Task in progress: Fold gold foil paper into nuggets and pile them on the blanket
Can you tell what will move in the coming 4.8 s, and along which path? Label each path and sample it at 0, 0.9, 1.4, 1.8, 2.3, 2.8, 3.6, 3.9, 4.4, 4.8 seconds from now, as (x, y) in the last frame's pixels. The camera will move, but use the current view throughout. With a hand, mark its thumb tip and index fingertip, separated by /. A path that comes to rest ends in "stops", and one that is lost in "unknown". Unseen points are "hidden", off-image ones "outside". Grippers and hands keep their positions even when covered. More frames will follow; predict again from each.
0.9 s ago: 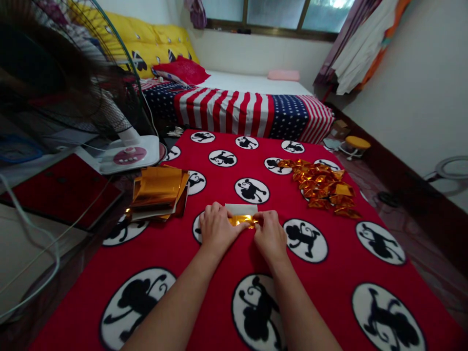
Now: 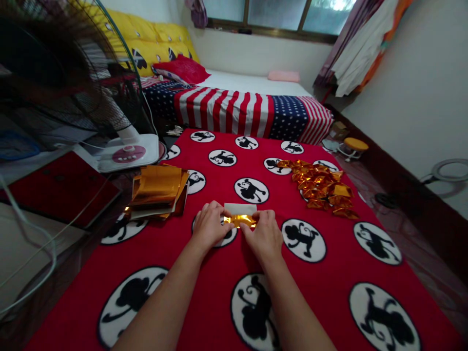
gold foil paper sheet with white backing: (240, 215) (241, 215) (240, 215) (240, 216) (240, 215) (240, 216) (241, 213) (240, 214) (243, 210) (244, 206)
left hand: (232, 224)/(230, 217) (241, 224)/(230, 217) (227, 224)/(230, 217) (224, 223)/(230, 217) (223, 214)/(230, 217) (225, 221)/(230, 218) (233, 219)/(225, 208) (231, 224)/(226, 205) (233, 221)/(228, 200) (235, 215)/(236, 212)
right hand: (245, 223)/(254, 217) (259, 225)/(254, 217) (249, 221)/(253, 217) (255, 224)/(254, 217) (249, 222)/(253, 218) (256, 225)/(253, 217) unknown

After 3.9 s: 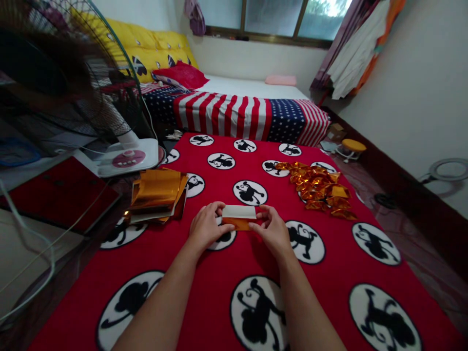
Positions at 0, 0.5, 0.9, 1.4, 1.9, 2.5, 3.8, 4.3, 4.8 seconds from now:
gold foil paper sheet with white backing: (238, 216) (242, 213) (243, 209) (243, 209) (241, 213) (238, 212) (229, 215) (228, 214) (232, 217)
left hand: (230, 227)/(225, 208) (231, 224)/(226, 203) (234, 218)/(234, 215) (235, 220)/(236, 214) (236, 222)/(235, 211) (231, 210)/(230, 211) (225, 209)/(218, 202) (223, 208)/(216, 201) (223, 219)/(228, 218)
right hand: (252, 223)/(259, 208) (250, 226)/(251, 216) (249, 223)/(248, 218) (256, 212)/(250, 217) (247, 221)/(247, 220) (247, 219)/(248, 229) (242, 232)/(235, 225) (241, 226)/(235, 223) (240, 228)/(236, 229)

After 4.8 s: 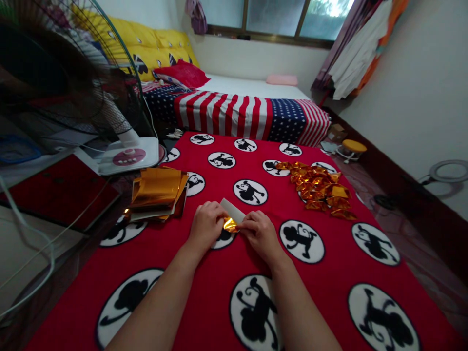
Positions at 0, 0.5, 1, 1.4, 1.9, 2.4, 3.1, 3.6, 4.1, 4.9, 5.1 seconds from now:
left hand: (223, 217)/(227, 217) (231, 232)/(234, 228) (233, 227)/(233, 228) (232, 226)/(232, 229) (230, 225)/(229, 231) (232, 223)/(229, 229) (232, 224)/(228, 230) (232, 224)/(228, 229) (231, 224)/(228, 228) (234, 224)/(236, 223) (236, 225)/(235, 223)
right hand: (240, 227)/(235, 228) (241, 230)/(241, 229) (241, 229)/(241, 229) (242, 228)/(243, 230) (242, 226)/(244, 229) (243, 225)/(244, 229) (244, 225)/(244, 230) (244, 225)/(244, 230) (244, 225)/(244, 230) (246, 227)/(245, 226) (247, 226)/(244, 226)

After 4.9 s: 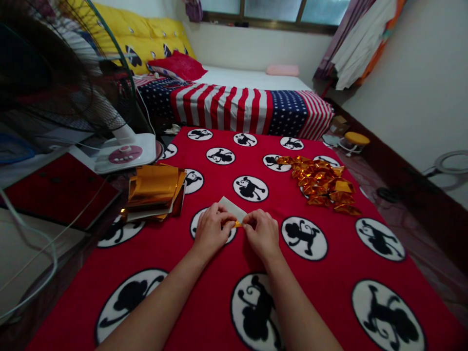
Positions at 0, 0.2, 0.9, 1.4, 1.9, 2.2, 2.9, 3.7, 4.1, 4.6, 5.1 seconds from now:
left hand: (234, 221)/(236, 221) (237, 222)/(236, 220) (231, 223)/(236, 220) (231, 224)/(237, 220) (230, 222)/(237, 220) (231, 224)/(236, 220) (225, 223)/(237, 222) (217, 224)/(237, 221) (224, 236)/(230, 226) (233, 230)/(235, 225) (230, 231)/(234, 231)
right hand: (247, 224)/(245, 223) (247, 224)/(245, 223) (248, 224)/(245, 223) (236, 223)/(244, 220) (248, 224)/(245, 221) (249, 223)/(245, 221) (250, 222)/(247, 221) (236, 225)/(241, 222) (237, 226)/(235, 224) (246, 223)/(238, 225) (249, 215)/(249, 205)

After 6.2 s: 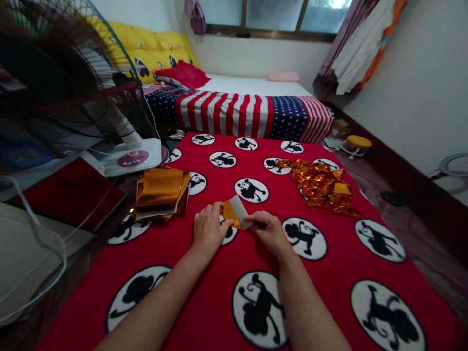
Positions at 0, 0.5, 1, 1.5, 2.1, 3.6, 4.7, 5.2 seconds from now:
left hand: (230, 220)/(225, 207) (234, 221)/(230, 203) (230, 217)/(231, 206) (233, 220)/(235, 220) stops
right hand: (251, 226)/(243, 219) (251, 227)/(245, 222) (245, 224)/(242, 222) (243, 222)/(238, 222) (242, 217)/(245, 220) stops

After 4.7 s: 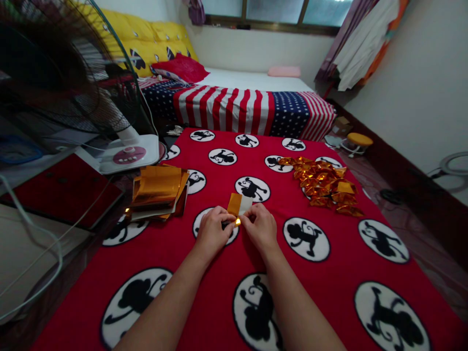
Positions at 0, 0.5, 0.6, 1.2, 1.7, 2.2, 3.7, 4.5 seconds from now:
right hand: (243, 216)/(246, 220) (243, 216)/(245, 219) (243, 216)/(245, 219) (243, 216)/(245, 219) (242, 216)/(245, 219) (244, 216)/(245, 219) (248, 220)/(248, 212) (245, 216)/(252, 205)

